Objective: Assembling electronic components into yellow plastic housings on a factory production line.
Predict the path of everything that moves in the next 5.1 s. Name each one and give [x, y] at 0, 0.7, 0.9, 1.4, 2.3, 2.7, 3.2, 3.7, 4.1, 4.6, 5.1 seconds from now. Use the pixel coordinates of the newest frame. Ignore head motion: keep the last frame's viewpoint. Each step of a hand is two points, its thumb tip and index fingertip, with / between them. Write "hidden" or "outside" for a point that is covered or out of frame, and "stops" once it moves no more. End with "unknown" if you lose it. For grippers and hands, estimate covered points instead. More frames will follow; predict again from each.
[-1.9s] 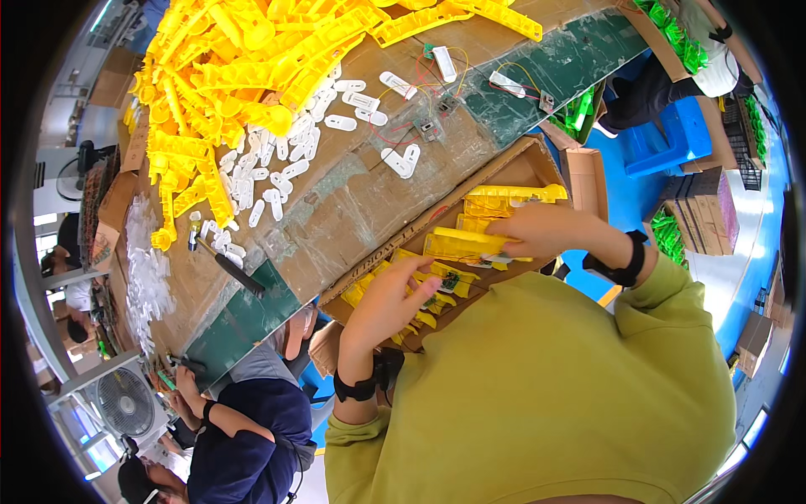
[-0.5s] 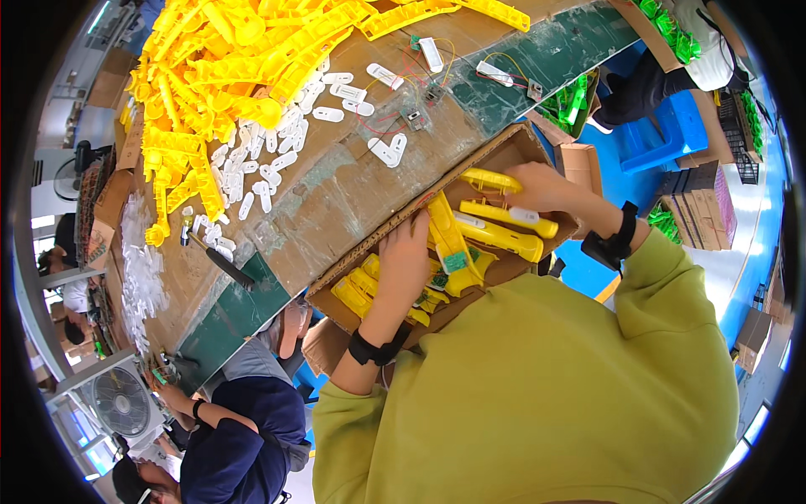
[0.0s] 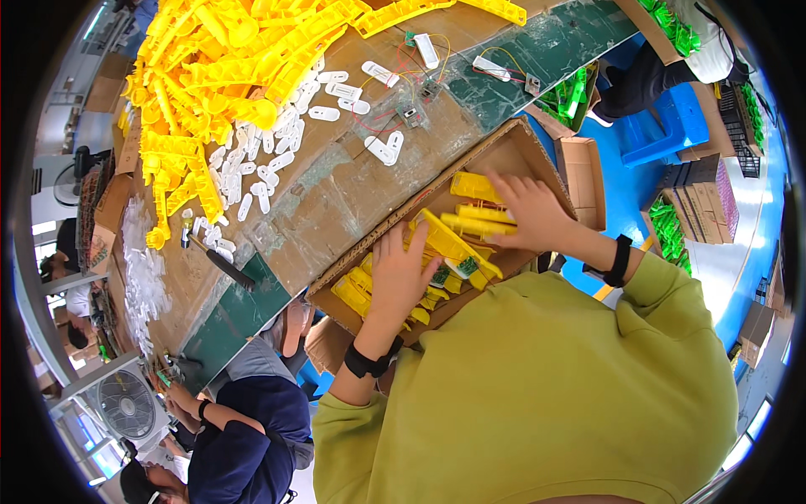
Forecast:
yellow plastic housing: [496, 9] [496, 9] [496, 9] [496, 9] [496, 9] [476, 3] [480, 1] [404, 139] [347, 260] [348, 250] [386, 294]
white oval plastic cover: hidden hidden hidden hidden hidden [264, 203] [277, 212] [246, 206] [270, 246] [321, 216] hidden
yellow housing with circuit board: [456, 248] [474, 231] [475, 231] [448, 233] [465, 223] stops
yellow housing with white cover: [481, 227] [504, 226] [497, 209] [490, 203] [493, 198] [499, 201] stops
yellow housing with circuit board: [481, 188] [501, 173] [495, 177] [510, 171] stops
left hand: [437, 260]/[419, 223] [441, 255]/[424, 208] [462, 250]/[448, 205] [390, 280]/[358, 259] [365, 276]/[346, 256] [276, 211]/[261, 201] [286, 216]/[275, 215] [251, 210]/[231, 180] [279, 246]/[236, 237] [304, 242]/[295, 222] [382, 273]/[398, 253]
right hand: [497, 237]/[491, 170] [504, 213]/[512, 159] [504, 208]/[507, 166] [485, 263]/[458, 250] [490, 220]/[482, 199] [493, 0]/outside [497, 17]/outside [452, 153]/[417, 92] [410, 251]/[350, 198] [401, 247]/[329, 190] [415, 285]/[350, 252]

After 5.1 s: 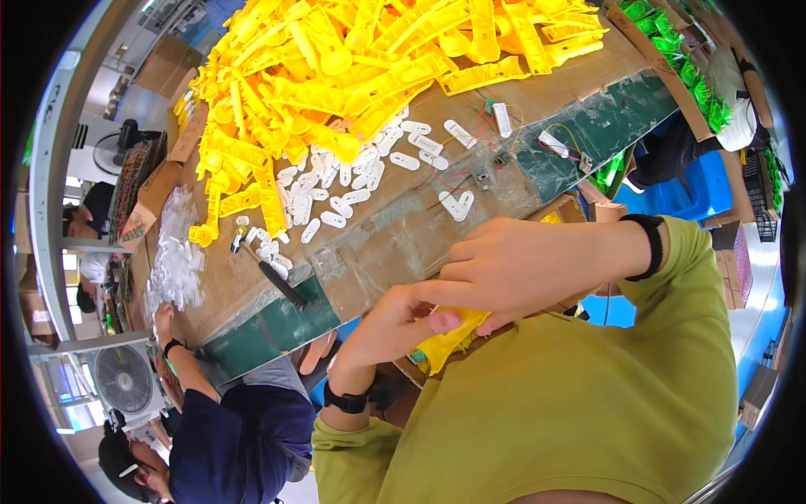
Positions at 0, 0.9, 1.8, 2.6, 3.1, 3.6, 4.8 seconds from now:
yellow plastic housing: [453, 334] [395, 234] [369, 121] [335, 146] [326, 166] [297, 179] [312, 187]
white oval plastic cover: hidden hidden [377, 182] [352, 192] [345, 232] [338, 252] [341, 286]
green circuit board with wired battery: [500, 160] [473, 47] [424, 142] [382, 150] [405, 180] [416, 188] [373, 278]
green circuit board with wired battery: [490, 107] hidden hidden [468, 158] [532, 105] stops
left hand: [455, 317]/[466, 301] [405, 257]/[403, 235] [421, 154]/[407, 136] [382, 163]/[371, 155] [397, 198]/[382, 177] [405, 206]/[377, 183] [254, 263]/[383, 193]
right hand: [482, 330]/[437, 296] [487, 53]/[485, 46] [440, 146]/[431, 131] [474, 132]/[469, 143] [434, 172]/[436, 160] [436, 191]/[466, 197] [396, 284]/[425, 274]

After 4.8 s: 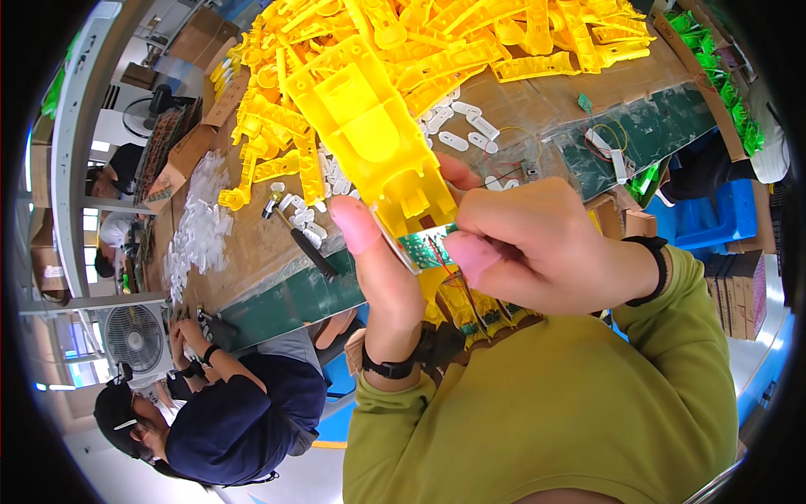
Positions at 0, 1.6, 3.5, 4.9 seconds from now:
yellow plastic housing: [375, 145] [459, 139] [421, 157] [472, 146]
white oval plastic cover: [398, 251] [419, 187] [415, 252] [470, 245]
green circuit board with wired battery: [428, 247] [450, 207] [476, 265] [504, 253]
left hand: [308, 215]/[447, 161] [438, 233]/[420, 217] [453, 262]/[434, 199] [478, 273]/[463, 238]
right hand: [457, 254]/[485, 248] [472, 202]/[438, 186] [501, 273]/[454, 185] [499, 253]/[500, 172]

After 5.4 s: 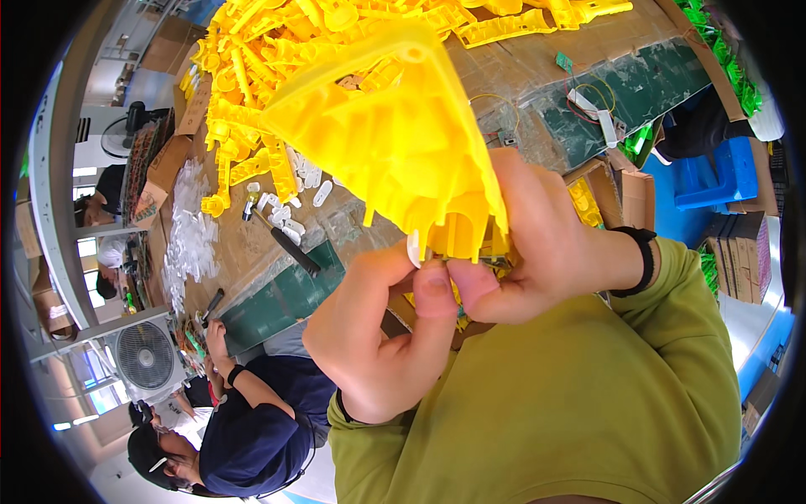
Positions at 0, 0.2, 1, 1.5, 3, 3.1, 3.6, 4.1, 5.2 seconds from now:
yellow plastic housing: [403, 145] [399, 140] [327, 227] [344, 212] [439, 169] [447, 173] [488, 222] [446, 291] [421, 307]
yellow plastic housing: [504, 26] [504, 26] [504, 26] [504, 26] [504, 26] [504, 26] [504, 26] [504, 26] [490, 37]
white oval plastic cover: [414, 248] [414, 231] [395, 298] [392, 284] [430, 241] [437, 248] [456, 260] [431, 311] hidden
green circuit board with wired battery: [461, 261] [462, 248] [465, 275] [455, 262] [448, 233] [455, 240] [476, 260] [444, 326] [435, 324]
left hand: [430, 263]/[419, 247] [429, 243]/[417, 235] [436, 303]/[375, 222] [446, 277]/[410, 222] [466, 240]/[428, 198] [475, 254]/[442, 213] [478, 270]/[460, 241] [444, 317]/[441, 313] [369, 161]/[360, 145]
right hand: [457, 270]/[434, 188] [447, 253]/[447, 173] [491, 282]/[424, 208] [485, 265]/[419, 208] [485, 126]/[504, 142] [473, 123]/[498, 97] [495, 112]/[449, 147] [581, 85]/[567, 90] [494, 65]/[493, 42]

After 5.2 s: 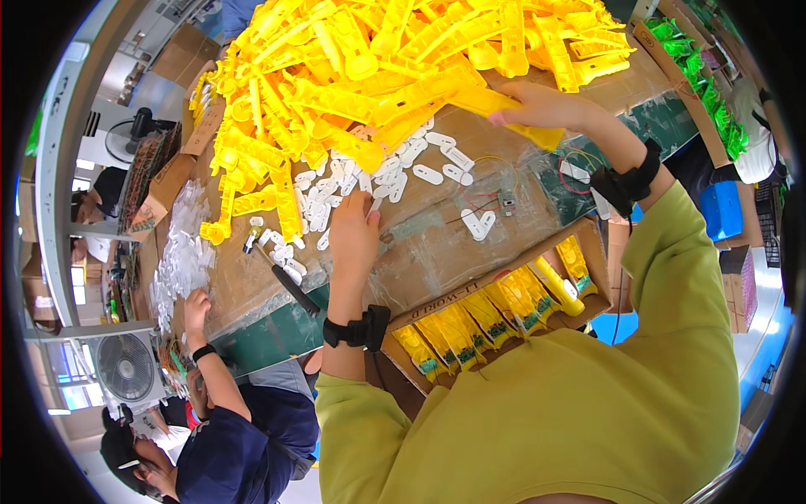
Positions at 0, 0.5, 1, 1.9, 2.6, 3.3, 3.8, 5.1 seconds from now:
yellow plastic housing: [506, 112] [440, 177] [435, 188] [460, 196] [392, 183] [330, 354] [365, 329] [321, 280]
white oval plastic cover: [365, 184] [428, 207] [416, 221] hidden [387, 268] [373, 357] [387, 343] [379, 327]
green circuit board with wired battery: [566, 137] [566, 137] [566, 137] [548, 147] [485, 196] [480, 315] [503, 298] [410, 323]
left hand: [374, 209]/[367, 193] [433, 214]/[429, 209] [425, 233]/[421, 227] [420, 211]/[427, 197] [451, 246]/[407, 182] [454, 323]/[423, 278] [474, 323]/[450, 272] [276, 319]/[404, 227]
right hand: [499, 127]/[499, 103] [449, 200]/[447, 156] [437, 217]/[444, 167] [548, 139]/[547, 134] [504, 186]/[498, 170] [528, 359]/[484, 267] [512, 310]/[540, 281] [427, 330]/[472, 314]

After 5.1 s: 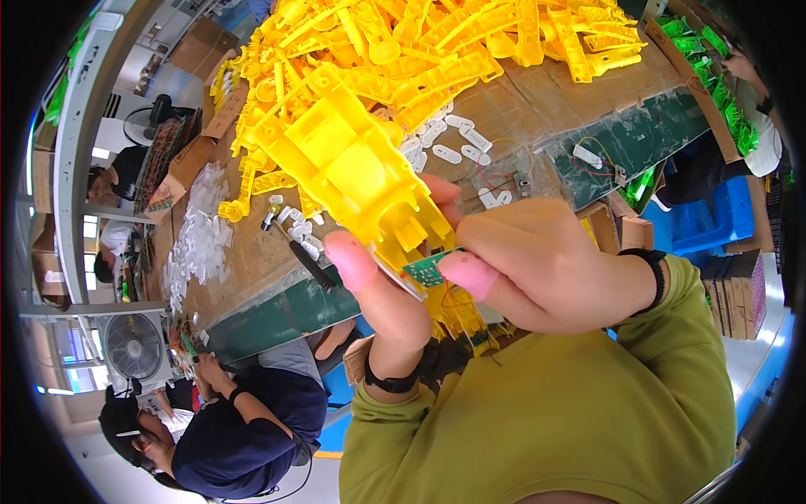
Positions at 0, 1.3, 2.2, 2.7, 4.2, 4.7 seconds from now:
yellow plastic housing: [359, 170] [336, 181] [420, 137] [436, 153] [357, 192] [415, 148]
white oval plastic cover: [399, 276] [369, 272] [398, 206] [404, 224] [397, 288] [423, 240]
green circuit board with wired battery: [431, 268] [397, 268] [426, 218] [435, 241] [465, 278] [462, 234]
left hand: [297, 258]/[426, 185] [276, 241]/[400, 186] [429, 260]/[387, 230] [425, 265]/[402, 261] [439, 281]/[413, 232] [467, 264]/[395, 193]
right hand: [447, 279]/[491, 268] [414, 275]/[444, 268] [440, 209]/[406, 200] [455, 225]/[406, 218] [474, 275]/[430, 216] [481, 217]/[456, 181]

